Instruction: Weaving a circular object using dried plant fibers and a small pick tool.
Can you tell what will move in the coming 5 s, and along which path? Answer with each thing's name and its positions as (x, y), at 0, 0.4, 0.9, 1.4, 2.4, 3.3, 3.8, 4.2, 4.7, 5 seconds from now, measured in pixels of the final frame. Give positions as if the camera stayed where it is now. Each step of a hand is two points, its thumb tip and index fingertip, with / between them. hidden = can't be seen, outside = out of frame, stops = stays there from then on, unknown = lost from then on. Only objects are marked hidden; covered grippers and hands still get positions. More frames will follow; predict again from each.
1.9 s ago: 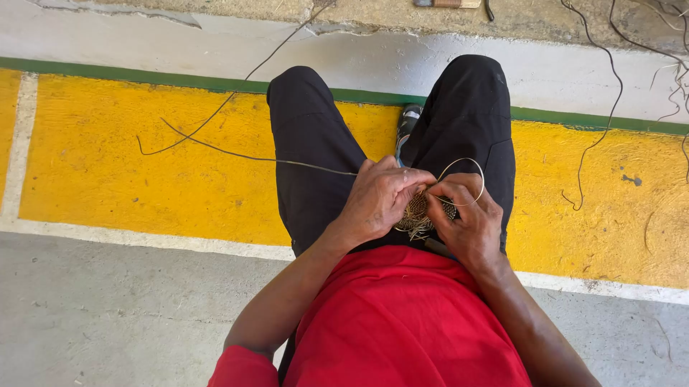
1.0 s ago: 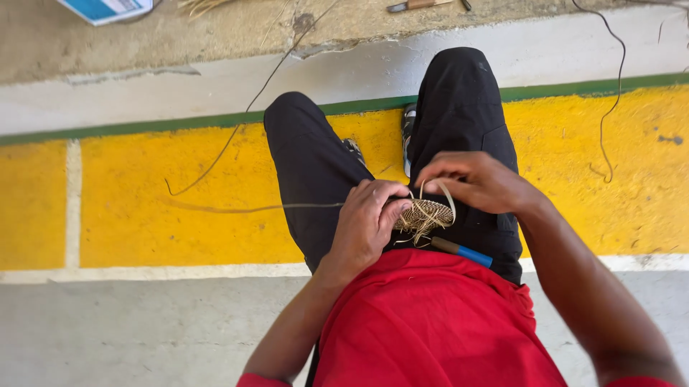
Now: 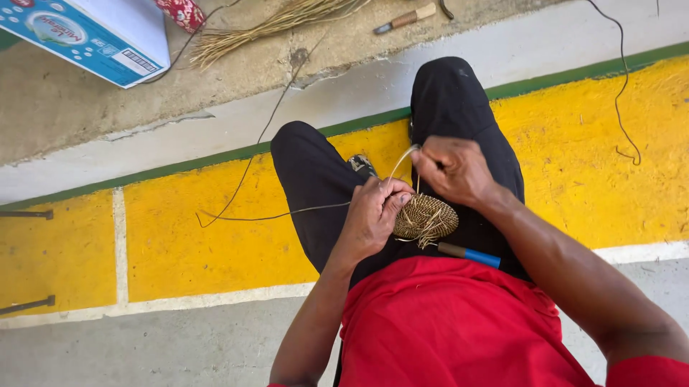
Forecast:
pale weaving fiber strand: (407, 154) (429, 152) (444, 154) (446, 165) (455, 228) (420, 185) (443, 180) (428, 175) (439, 176) (437, 181)
left hand: (409, 193)/(410, 192) (409, 196)/(415, 191) (409, 203)/(418, 194) (418, 214)/(419, 198) (402, 230)/(419, 208) (415, 212)/(417, 208) (409, 205)/(417, 198) (403, 199)/(415, 192) (405, 205)/(418, 193) (406, 205)/(417, 192)
right hand: (414, 153)/(435, 165) (434, 112)/(438, 132) (437, 208)/(435, 200) (426, 216)/(429, 207) (440, 221)/(429, 214) (411, 167)/(426, 177) (468, 159)/(459, 162) (439, 221)/(434, 212) (430, 214)/(433, 207) (426, 213)/(428, 206)

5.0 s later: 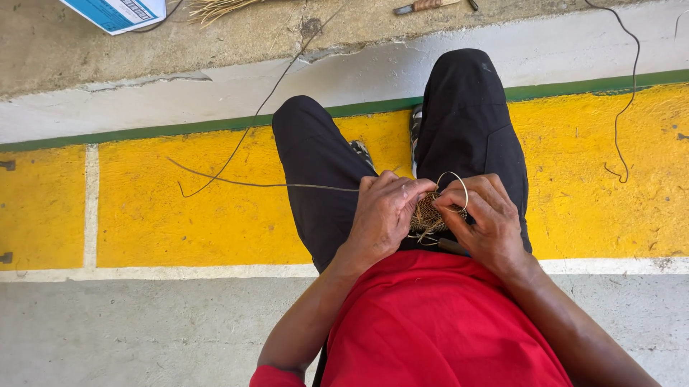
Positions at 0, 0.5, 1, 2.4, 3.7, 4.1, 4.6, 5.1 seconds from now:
round woven fiber piece: (426, 214) (423, 219) (434, 221) (440, 208) (404, 229) (403, 229) (412, 235) (408, 227)
pale weaving fiber strand: (455, 175) (458, 185) (445, 208) (421, 133) (452, 266) (470, 219) (482, 187) (478, 174)
left hand: (419, 196)/(433, 184) (418, 202)/(432, 186) (417, 207)/(416, 201) (419, 183)/(421, 179) (397, 247)/(383, 241) (388, 240)/(373, 229) (401, 243)/(384, 231) (409, 227)/(380, 225)
right hand: (438, 206)/(443, 200) (433, 216)/(438, 204) (431, 203)/(420, 198) (425, 70)/(441, 95) (424, 247)/(441, 238) (440, 255)/(431, 239) (448, 242)/(431, 233) (440, 227)/(425, 220)

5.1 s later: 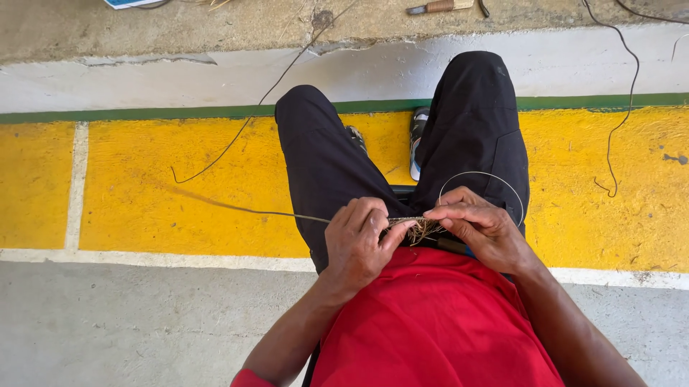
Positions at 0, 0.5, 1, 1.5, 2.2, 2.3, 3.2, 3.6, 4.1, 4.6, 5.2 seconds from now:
round woven fiber piece: (413, 224) (416, 220) (419, 219) (416, 215) (420, 214) (423, 214) (433, 213) stops
pale weaving fiber strand: (487, 174) (471, 162) (469, 165) (469, 156) (475, 151) (479, 147) (454, 128) (465, 139) (475, 154) (470, 160) (469, 161)
left hand: (415, 223)/(387, 220) (417, 214)/(402, 203) (417, 208)/(398, 201) (405, 199)/(395, 197) (412, 199)/(399, 192) (413, 198)/(408, 187) (428, 188)/(428, 187) (425, 187)/(441, 178) stops
right hand: (443, 225)/(429, 217) (438, 219)/(446, 199) (436, 220)/(436, 210) (435, 218)/(429, 207) (432, 209)/(438, 203) (432, 217)/(439, 196) (443, 160)/(446, 182) (468, 202)/(472, 185) (455, 196)/(462, 189) (448, 197)/(451, 191) (447, 197)/(454, 190)

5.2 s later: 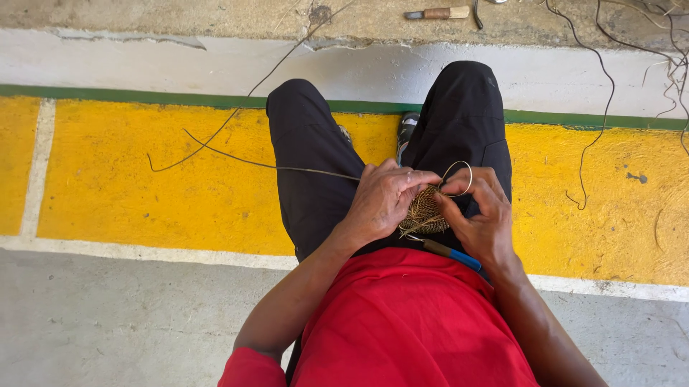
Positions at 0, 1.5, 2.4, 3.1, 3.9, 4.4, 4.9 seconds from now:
pale weaving fiber strand: (464, 163) (444, 160) (454, 170) (441, 196) (438, 176) (429, 160) (438, 166)
left hand: (421, 189)/(436, 178) (429, 188)/(431, 186) (421, 183)/(431, 177) (424, 187)/(434, 183) (425, 186)/(422, 180) (419, 184)/(416, 186) (416, 179)/(425, 177)
right hand: (439, 197)/(447, 191) (444, 125)/(462, 145) (434, 198)/(437, 191) (442, 186)/(437, 177) (440, 157)/(446, 169) (437, 124)/(448, 137) (439, 184)/(443, 163)

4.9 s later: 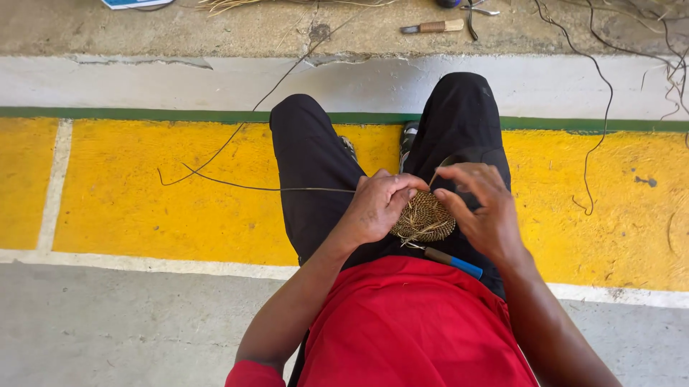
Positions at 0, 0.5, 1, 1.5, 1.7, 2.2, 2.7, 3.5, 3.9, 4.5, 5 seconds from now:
pale weaving fiber strand: (436, 175) (442, 154) (452, 169) (443, 199) (440, 203) (453, 191) (415, 159) (458, 174) (455, 175) (453, 187) (442, 202)
right hand: (438, 193)/(441, 172) (438, 195)/(440, 185) (440, 202)/(445, 192) (440, 213)/(433, 197) (441, 192)/(433, 183) (441, 175)/(439, 162) (426, 153)/(445, 167) (446, 205)/(450, 194) (441, 204)/(446, 194) (430, 202)/(436, 197) (451, 195)/(445, 187)

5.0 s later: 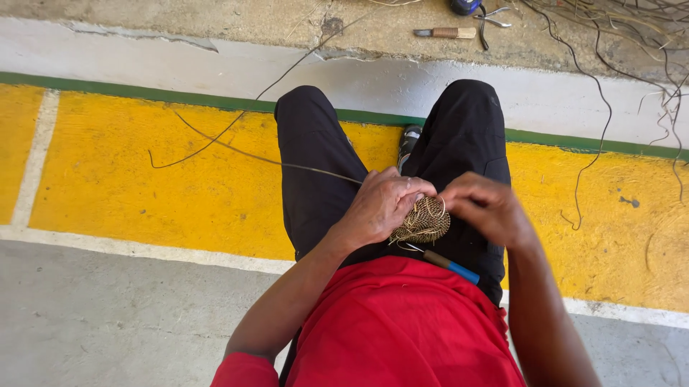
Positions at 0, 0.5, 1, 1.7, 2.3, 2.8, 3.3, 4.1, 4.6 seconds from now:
round woven fiber piece: (422, 219) (424, 219) (425, 221) (427, 235) (407, 233) (395, 234) (402, 236) stops
pale weaving fiber strand: (442, 205) (443, 168) (422, 173) (418, 211) (417, 224) (426, 223) (443, 213) (455, 205) (463, 211)
left hand: (421, 196)/(432, 193) (417, 195)/(429, 193) (421, 195)/(418, 195) (410, 235)/(416, 229) (407, 246)/(413, 235) (375, 250)/(379, 237) (381, 241)/(377, 230) (392, 235)/(386, 228) (395, 240)/(388, 227)
right hand: (451, 199)/(447, 190) (479, 123)/(476, 126) (420, 160)/(442, 174) (448, 237)/(448, 227) (417, 262)/(421, 240) (421, 263)/(418, 250) (426, 253)/(425, 240) (427, 247)/(418, 236) (427, 249)/(420, 232)

